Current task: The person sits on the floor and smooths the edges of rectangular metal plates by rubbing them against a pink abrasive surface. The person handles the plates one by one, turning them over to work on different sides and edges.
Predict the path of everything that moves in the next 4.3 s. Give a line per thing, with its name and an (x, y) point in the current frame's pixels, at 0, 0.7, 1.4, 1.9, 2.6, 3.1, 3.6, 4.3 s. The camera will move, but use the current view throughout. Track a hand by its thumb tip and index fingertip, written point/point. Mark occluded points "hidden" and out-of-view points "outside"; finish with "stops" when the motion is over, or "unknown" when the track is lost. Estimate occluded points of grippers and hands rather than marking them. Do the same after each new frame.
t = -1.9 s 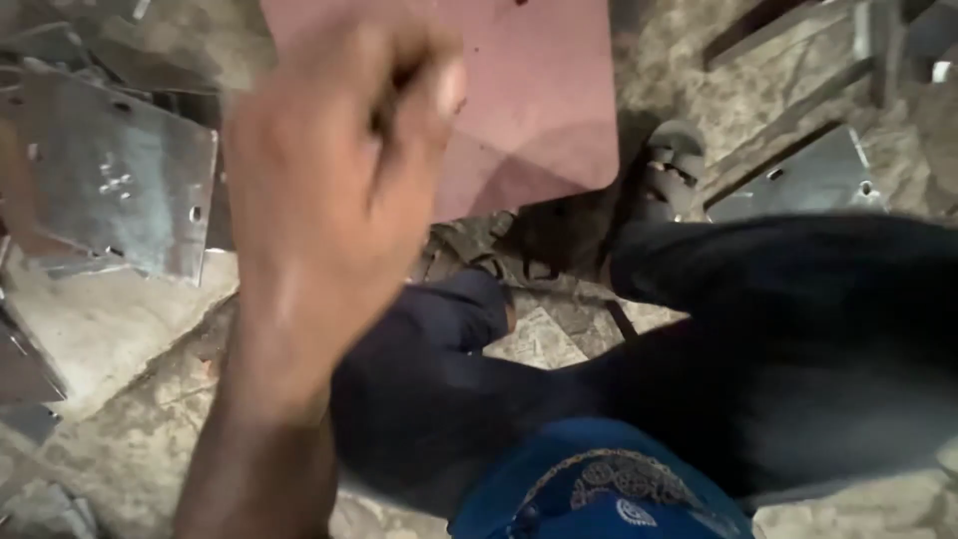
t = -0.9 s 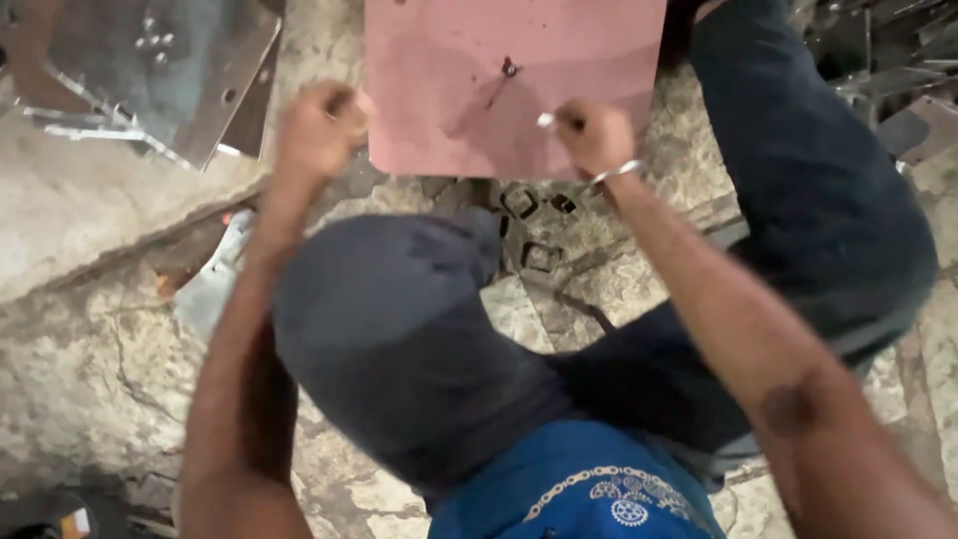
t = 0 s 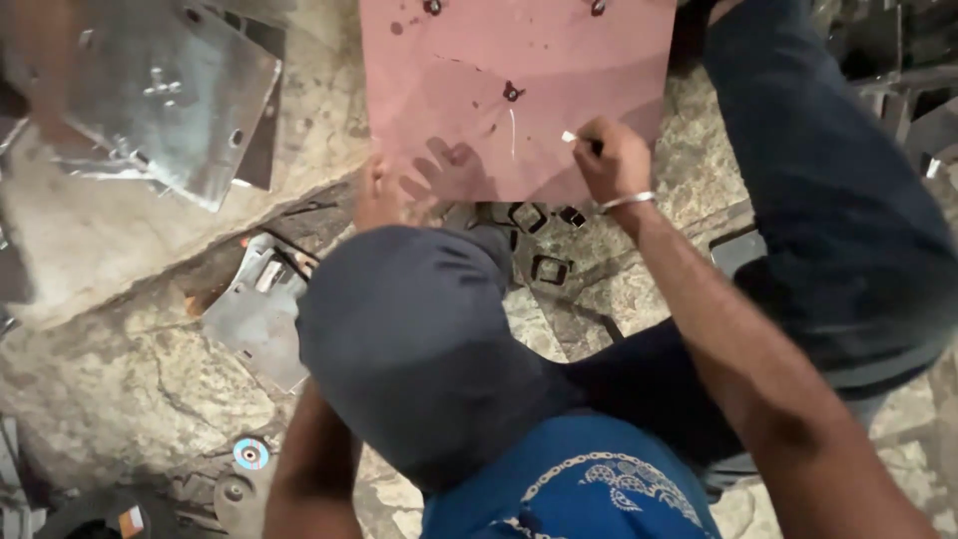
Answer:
white chalk stick: (569, 136) (494, 190) (322, 404) (379, 515) outside (858, 399) (945, 343) outside
left hand: (431, 205)/(397, 162) (220, 336)/(248, 309) outside outside (660, 322)/(662, 271) (543, 256)/(532, 236) (898, 426)/(919, 384) outside
right hand: (578, 141)/(581, 138) (485, 203)/(475, 192) (335, 467)/(328, 431) (429, 534)/(422, 516) outside (834, 379)/(831, 372) (919, 354)/(905, 343) outside

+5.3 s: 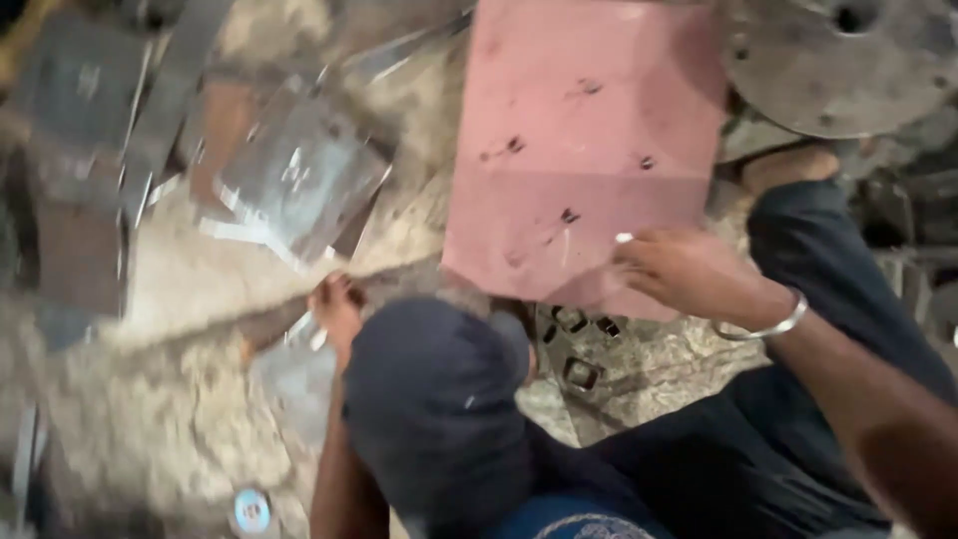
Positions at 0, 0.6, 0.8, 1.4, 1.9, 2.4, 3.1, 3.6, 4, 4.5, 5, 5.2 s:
white chalk stick: (624, 238) (646, 235) (644, 237) (664, 230) (597, 216) (629, 149) (592, 168) (540, 170) (613, 218) (475, 196) (449, 179) (438, 173)
square steel plate with slots and five center holes: (296, 171) (296, 171) (274, 154) (241, 202) (349, 203) (461, 133) (545, 144) (565, 162) (516, 132) (407, 123) (352, 123) (389, 133)
left hand: (328, 275)/(336, 273) (313, 217)/(283, 204) (332, 215)/(292, 176) (215, 214)/(191, 222) (312, 220)/(290, 232) (370, 134)/(371, 132) (474, 147)/(486, 156) (483, 159)/(493, 171) (450, 142)/(456, 145) (344, 145)/(352, 137) (301, 154)/(321, 134) (336, 151)/(352, 135)
right hand: (621, 290)/(621, 269) (656, 257)/(659, 237) (657, 262)/(658, 245) (684, 251)/(670, 225) (592, 227)/(596, 223) (618, 167)/(611, 166) (619, 189)/(616, 181) (558, 205)/(559, 199) (616, 245)/(620, 240) (488, 228)/(481, 215) (410, 209)/(398, 195) (511, 210)/(510, 198)

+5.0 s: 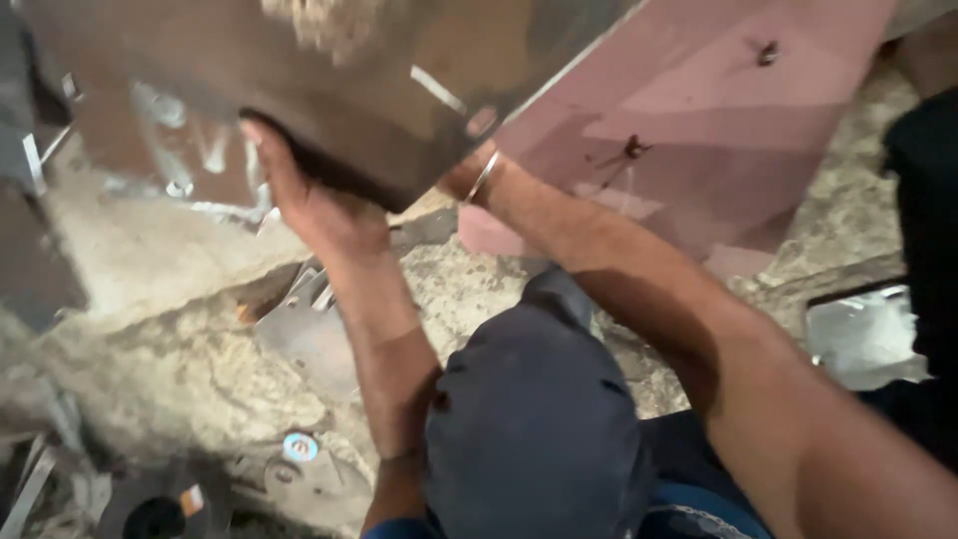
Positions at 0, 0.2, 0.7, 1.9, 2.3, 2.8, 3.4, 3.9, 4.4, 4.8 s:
white chalk stick: (480, 171) (460, 158) (412, 128) stops
square steel plate with slots and five center holes: (322, 27) (390, 37) (672, 117) (692, 192) (677, 196) (666, 184) (662, 54) (658, 49) stops
left hand: (243, 136)/(271, 80) (305, 125)/(327, 78) (557, 128)/(566, 132) (577, 102)/(590, 122) (584, 135)/(584, 134) (559, 209)/(563, 206) (561, 105)/(533, 53) (560, 94)/(523, 50) (557, 86)/(540, 42) (549, 85)/(524, 37)
right hand: (422, 159)/(403, 138) (571, 171)/(571, 151) (785, 179)/(762, 183) (801, 240)/(799, 211) (778, 239)/(756, 239) (784, 218)/(758, 215) (774, 92)/(751, 100) (768, 86)/(744, 98) (746, 94)/(739, 100) (724, 111)/(748, 97)

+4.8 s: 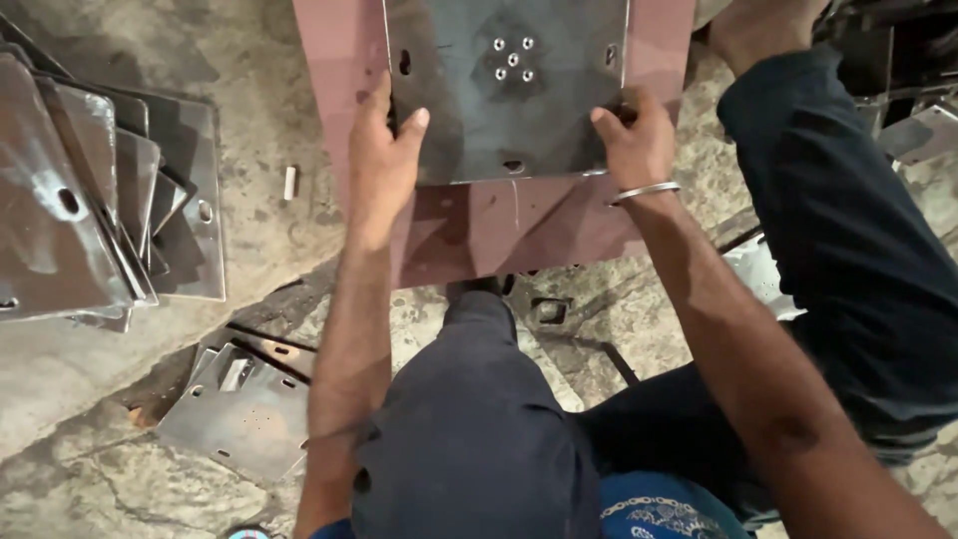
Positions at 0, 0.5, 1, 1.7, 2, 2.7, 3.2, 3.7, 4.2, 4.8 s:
square steel plate with slots and five center holes: (512, 60) (510, 61) (511, 51) (510, 35) (511, 34) (495, 45) (508, 43) (504, 43) (486, 28) (474, 15)
left hand: (422, 112)/(389, 70) (434, 124)/(383, 78) (442, 117)/(389, 70) (458, 160)/(398, 114) (458, 159)/(398, 114) (435, 165)/(375, 122) (440, 169)/(386, 122) (442, 167)/(389, 122) (441, 158)/(385, 113) (419, 145)/(367, 94)
right hand: (596, 111)/(615, 96) (586, 116)/(612, 94) (585, 106)/(617, 83) (586, 95)/(618, 76) (587, 98)/(622, 76) (577, 110)/(600, 86) (599, 101)/(619, 85) (607, 98)/(618, 84) (580, 89)/(603, 71) (561, 92)/(598, 49)

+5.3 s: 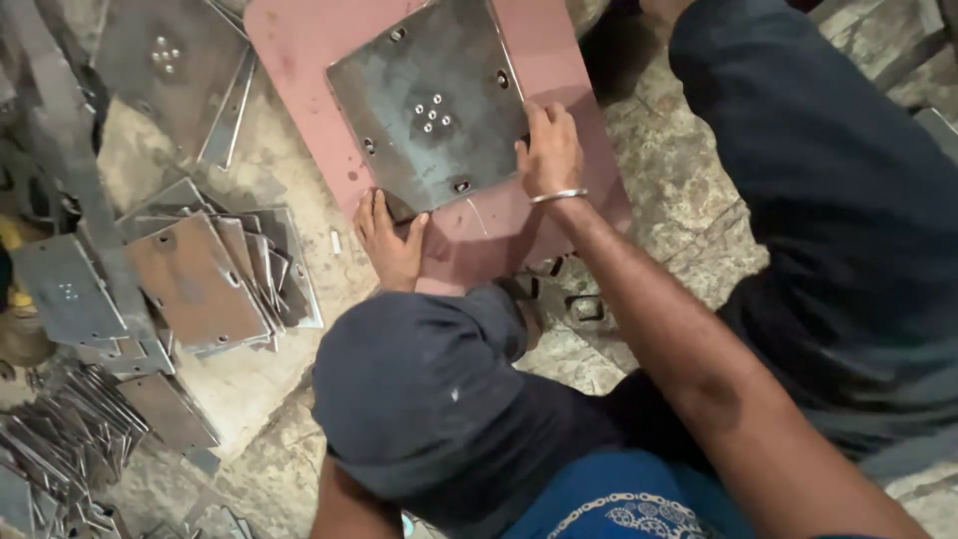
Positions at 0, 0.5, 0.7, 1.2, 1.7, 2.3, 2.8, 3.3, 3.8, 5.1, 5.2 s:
white chalk stick: (335, 241) (335, 241) (335, 241) (335, 241) (335, 241) (335, 241) (335, 241) (335, 241) hidden (457, 288) (468, 297)
square steel plate with slots and five center holes: (433, 114) (448, 101) (449, 108) (444, 130) (436, 144) (400, 160) (390, 162) (387, 171) (322, 195) (359, 185) (354, 181)
left hand: (423, 214)/(376, 190) (395, 194)/(383, 186) (408, 180)/(397, 182) (407, 192)/(383, 192) (373, 201)/(375, 210) (314, 194)/(326, 196) (326, 219)/(334, 221) (333, 226)/(343, 224) (244, 278)/(254, 257) (319, 259)/(323, 250) (316, 258)/(323, 250)
right hand: (520, 143)/(530, 99) (540, 129)/(559, 114) (527, 125)/(552, 105) (518, 129)/(541, 117) (524, 113)/(539, 114) outside (472, 137)/(481, 128) (457, 139)/(459, 121) (398, 286)/(386, 276) (454, 290)/(454, 281) (468, 298)/(466, 288)

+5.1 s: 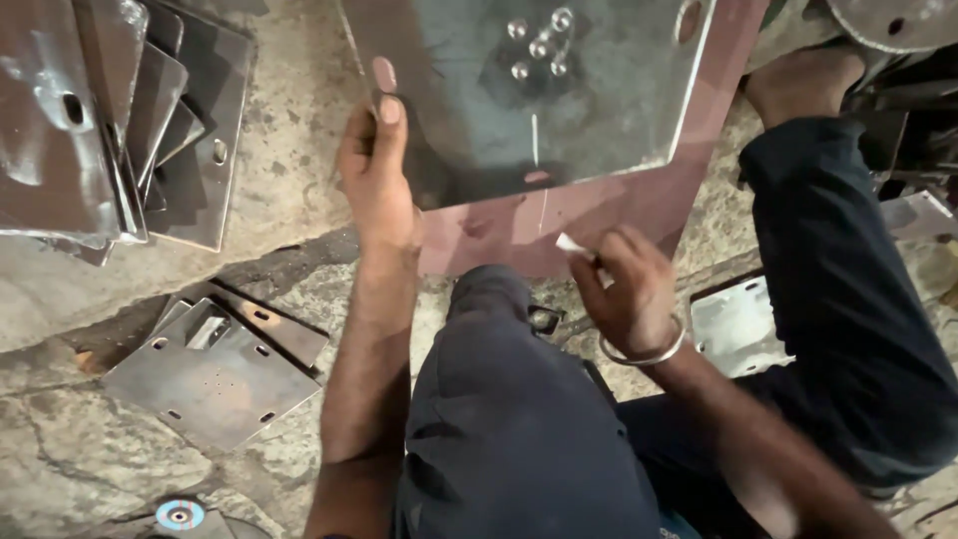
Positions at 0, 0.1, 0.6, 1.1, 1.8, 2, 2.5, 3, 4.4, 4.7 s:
white chalk stick: (573, 247) (549, 258) (437, 179) (334, 105) stops
square steel plate with slots and five center holes: (537, 48) (526, 36) (488, 20) (648, 164) (610, 127) (606, 88) (606, 62) (593, 52) (591, 60) (603, 62)
left hand: (394, 109)/(398, 97) (387, 104)/(393, 97) (314, 102)/(313, 75) (477, 124)/(477, 138) (512, 152)/(505, 158) (505, 125)/(492, 148) (515, 91)/(505, 105) (508, 97)/(493, 89) (519, 130)/(470, 73) (524, 174)/(487, 107)
right hand: (564, 247)/(571, 237) (548, 259)/(550, 247) (400, 205)/(377, 160) (856, 68)/(831, 75) (719, 160)/(692, 166) (704, 131)/(687, 148) (697, 104)/(679, 123) (664, 112)/(675, 108) (649, 133)/(683, 113) (649, 156)/(688, 127)

